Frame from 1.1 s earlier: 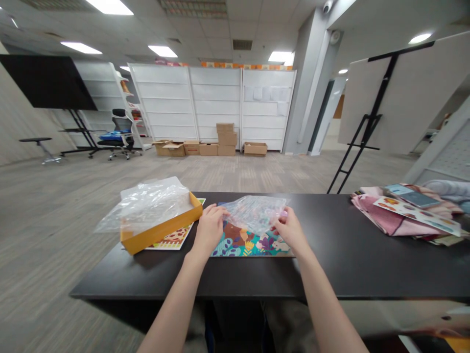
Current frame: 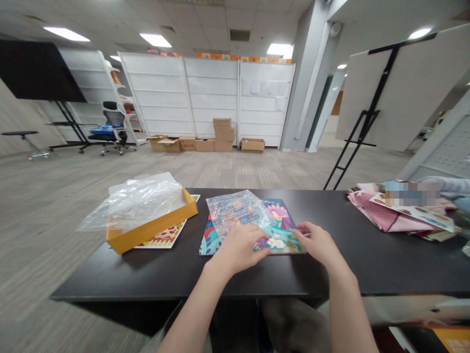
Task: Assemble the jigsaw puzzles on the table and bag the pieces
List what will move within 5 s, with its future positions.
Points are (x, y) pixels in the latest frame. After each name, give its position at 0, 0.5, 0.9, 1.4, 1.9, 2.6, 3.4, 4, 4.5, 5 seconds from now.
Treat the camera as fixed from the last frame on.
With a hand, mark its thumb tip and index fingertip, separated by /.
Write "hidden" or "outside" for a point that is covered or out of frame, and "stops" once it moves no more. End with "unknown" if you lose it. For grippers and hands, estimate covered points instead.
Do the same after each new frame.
purple and green puzzle edge strip: (295, 237) (295, 237) (295, 237) (299, 235) (302, 230) (313, 238) hidden hidden (320, 242) (320, 242)
teal and pink puzzle section: hidden hidden hidden hidden hidden (291, 234) (287, 226) (294, 235) (303, 230) (305, 232)
left hand: (268, 250)/(268, 242) (269, 254)/(267, 246) (269, 254)/(267, 247) (270, 255)/(266, 247) (270, 256)/(267, 247) (271, 248)/(269, 243) (272, 257)/(272, 244) (265, 233)/(265, 236) (293, 258)/(290, 252) (290, 262)/(287, 248)
right hand: (294, 231)/(295, 231) (294, 228)/(296, 227) (289, 217)/(288, 218) (293, 216)/(293, 218) (297, 217)/(296, 215) (316, 227)/(316, 227) (286, 223)/(287, 223) (296, 224)/(298, 224) (305, 219)/(308, 220) (303, 219)/(306, 219)

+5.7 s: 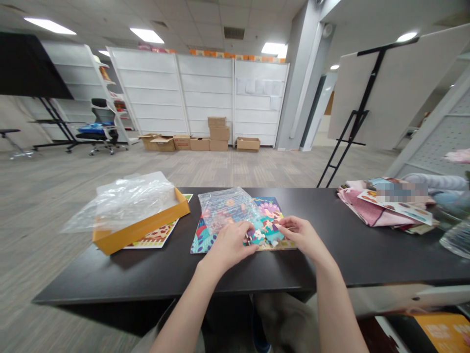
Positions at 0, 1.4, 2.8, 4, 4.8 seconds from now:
clear plastic bag with printed text: (229, 210) (229, 210) (239, 207) (236, 207) (233, 208)
purple and green puzzle edge strip: (304, 236) (304, 236) (304, 236) (303, 231) (269, 227)
teal and pink puzzle section: (269, 228) (268, 236) (248, 222) hidden hidden
left hand: (254, 246)/(253, 235) (268, 252)/(267, 237) (243, 220)/(245, 221) (239, 222)/(241, 225) (257, 223)/(255, 214)
right hand: (275, 226)/(278, 227) (269, 237)/(274, 237) (246, 225)/(246, 213) (303, 232)/(299, 223) (266, 235)/(271, 229)

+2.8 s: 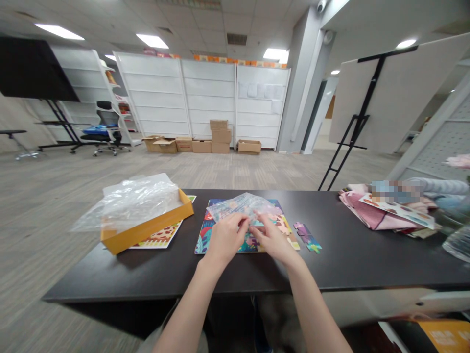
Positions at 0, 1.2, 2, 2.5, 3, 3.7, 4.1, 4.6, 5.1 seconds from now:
clear plastic bag with printed text: (242, 209) (240, 209) (237, 210) (237, 210) (237, 208) (242, 207) (239, 209) (227, 209) (229, 210)
purple and green puzzle edge strip: (307, 236) (306, 233) (274, 228) (275, 226) (277, 223) (254, 225) hidden hidden hidden
left hand: (246, 221)/(249, 222) (242, 223)/(244, 226) (260, 224)/(258, 215) (274, 233)/(271, 226) (258, 233)/(258, 218) (240, 219)/(243, 220) (246, 233)/(246, 226) (217, 227)/(215, 232) (223, 226)/(223, 232)
right hand: (250, 227)/(249, 214) (305, 234)/(301, 226) (269, 236)/(274, 231) (271, 221)/(276, 217) (278, 219)/(279, 218) (254, 223)/(255, 216) (277, 228)/(276, 228) (264, 236)/(267, 235) (264, 236)/(266, 237)

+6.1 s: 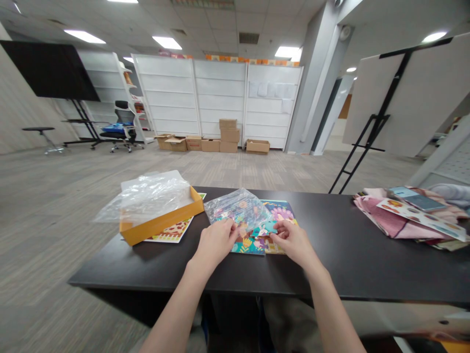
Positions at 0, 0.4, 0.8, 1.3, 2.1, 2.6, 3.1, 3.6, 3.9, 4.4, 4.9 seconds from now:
puzzle section with pink flower and yellow backing: (266, 229) (267, 227) (268, 226) (269, 226) (269, 224) (278, 218) (276, 224) (280, 222) (269, 229) (265, 223) (277, 224)
left hand: (236, 230)/(233, 234) (257, 237)/(258, 228) (258, 234)/(258, 232) (258, 233)/(258, 234) (258, 233)/(257, 235) (260, 228)/(260, 229) (273, 235)/(270, 232) (268, 231)/(269, 235) (269, 220)/(272, 232) (261, 223)/(263, 218) (250, 233)/(255, 220)
right hand: (272, 234)/(274, 231) (272, 231)/(275, 231) (272, 231)/(275, 231) (272, 230)/(274, 231) (271, 229)/(275, 231) (281, 218)/(281, 224) (284, 216)/(284, 224) (293, 216)/(293, 223) (275, 223)/(277, 228) (275, 220)/(273, 228) (278, 222)/(281, 222)

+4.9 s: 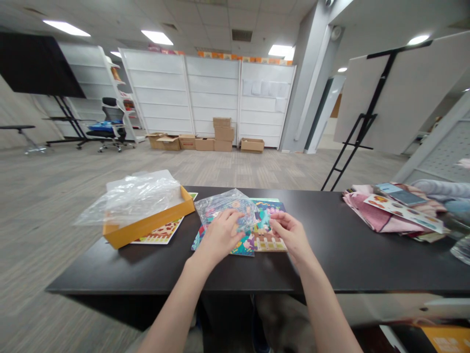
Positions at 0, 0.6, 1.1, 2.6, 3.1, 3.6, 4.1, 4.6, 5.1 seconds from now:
puzzle section with pink flower and yellow backing: (266, 223) (249, 228) (249, 225) hidden hidden hidden hidden hidden hidden
teal puzzle section with white rabbit: (247, 244) (247, 244) (247, 244) (248, 241) (247, 238) (262, 243) (275, 245) (271, 246) (263, 236)
left hand: (241, 232)/(246, 218) (233, 218)/(236, 221) (239, 224)/(240, 219) (247, 242)/(244, 240) (234, 234)/(240, 233) (237, 227)/(239, 228) (245, 218)/(245, 217) (248, 216)/(241, 208) (261, 230)/(254, 221)
right hand: (268, 220)/(272, 220) (244, 227)/(246, 225) (251, 228)/(250, 223) (248, 236)/(253, 242) (247, 236)/(249, 233) (263, 246)/(261, 243) (276, 241)/(275, 240) (270, 240)/(270, 240) (264, 234)/(265, 234)

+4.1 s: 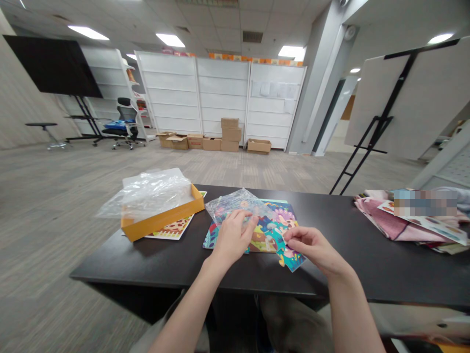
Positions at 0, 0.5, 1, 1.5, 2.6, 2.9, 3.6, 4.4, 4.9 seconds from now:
clear plastic bag with printed text: (236, 206) (236, 206) (236, 206) (236, 206) (240, 204) (242, 204) (245, 211) (240, 209) (238, 210)
teal puzzle section with white rabbit: (285, 246) (281, 247) (273, 237) (277, 226) (274, 222) (259, 222) (256, 228) hidden hidden
left hand: (255, 218)/(254, 217) (258, 216)/(250, 209) (272, 231)/(264, 222) (273, 230)/(266, 219) (242, 218)/(244, 220) (247, 217)/(248, 219) (234, 232)/(240, 227) (229, 227)/(229, 225) (233, 231)/(236, 216)
right hand: (287, 243)/(285, 241) (281, 241)/(280, 241) (275, 235)/(275, 235) (282, 219)/(288, 214) (279, 219)/(284, 220) (259, 218)/(265, 218) (262, 238)/(262, 239) (245, 252)/(250, 252) (247, 246)/(249, 249)

